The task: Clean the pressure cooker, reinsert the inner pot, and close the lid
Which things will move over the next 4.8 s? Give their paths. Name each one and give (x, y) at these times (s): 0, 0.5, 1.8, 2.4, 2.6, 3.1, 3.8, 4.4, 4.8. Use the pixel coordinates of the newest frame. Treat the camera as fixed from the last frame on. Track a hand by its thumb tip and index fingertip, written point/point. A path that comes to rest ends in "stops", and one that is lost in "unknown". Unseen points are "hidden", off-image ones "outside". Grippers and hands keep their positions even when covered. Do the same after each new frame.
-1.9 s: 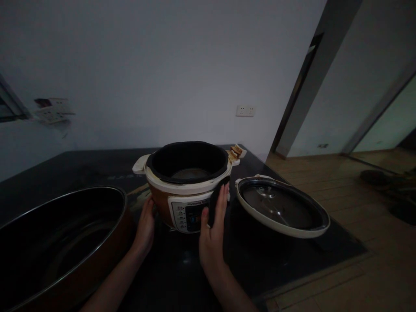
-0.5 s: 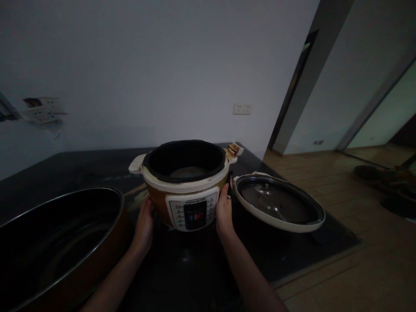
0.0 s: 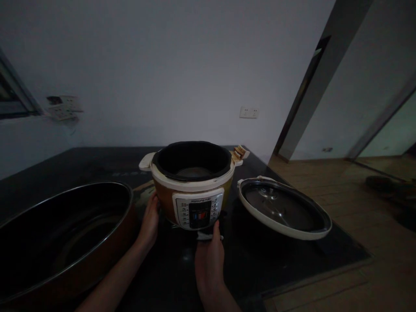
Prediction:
black cleaning cloth: (211, 232) (185, 253) (132, 228) (152, 199) (156, 193) (161, 195) (158, 187) (155, 191) (153, 181)
right hand: (214, 220)/(206, 211) (196, 241)/(183, 239) (133, 248)/(124, 226) (194, 168)/(188, 168) (187, 168)/(187, 171) (186, 171)/(195, 181) stops

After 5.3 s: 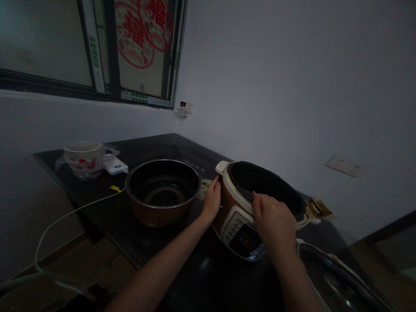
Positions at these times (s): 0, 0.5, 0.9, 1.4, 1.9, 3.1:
black cleaning cloth: (220, 182) (213, 196) (219, 185) (209, 204) hidden (219, 182)
brown and white pressure cooker body: (258, 206) (258, 208) (260, 211) (257, 215) (264, 223) (259, 227)
left hand: (219, 182)/(222, 174) (213, 194)/(217, 186) (217, 183)/(220, 175) (207, 201)/(212, 195) unknown
right hand: (252, 194)/(253, 204) (245, 195)/(250, 204) (250, 202)/(253, 208) (261, 215)/(261, 216) (290, 235)/(280, 235) (280, 242)/(275, 232)

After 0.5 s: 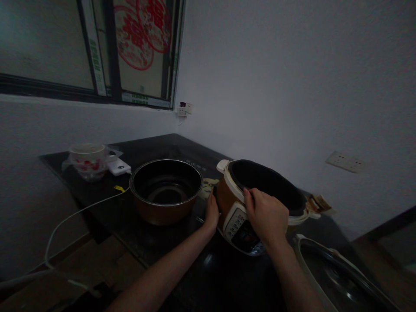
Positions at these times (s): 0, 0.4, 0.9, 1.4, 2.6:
black cleaning cloth: (215, 194) (221, 183) (211, 202) hidden (220, 180)
brown and white pressure cooker body: (259, 205) (261, 207) (258, 211) (265, 219) (260, 222)
left hand: (215, 192)/(218, 184) (219, 182)/(221, 174) (209, 199)/(214, 193) unknown
right hand: (246, 192)/(251, 201) (250, 199)/(254, 204) (262, 210)/(262, 212) (290, 228)/(281, 229) (280, 236)/(275, 226)

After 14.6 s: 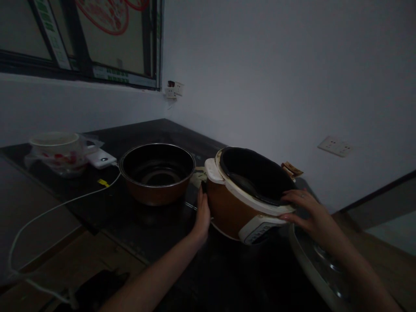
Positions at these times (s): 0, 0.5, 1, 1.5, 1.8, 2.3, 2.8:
black cleaning cloth: (204, 190) (234, 223) (206, 185) (223, 197) (238, 204) (297, 253) (298, 277)
left hand: (205, 199)/(202, 189) (247, 242)/(237, 214) (211, 190)/(205, 175) (226, 213)/(226, 190) (236, 221)/(261, 212) (292, 273)/(323, 278) (309, 278)/(345, 284)
right hand: (281, 214)/(278, 201) (270, 214)/(271, 203) (248, 206)/(256, 198) (256, 209)/(257, 192) (298, 257)/(286, 243) (320, 285)/(314, 266) (281, 277)/(274, 265)

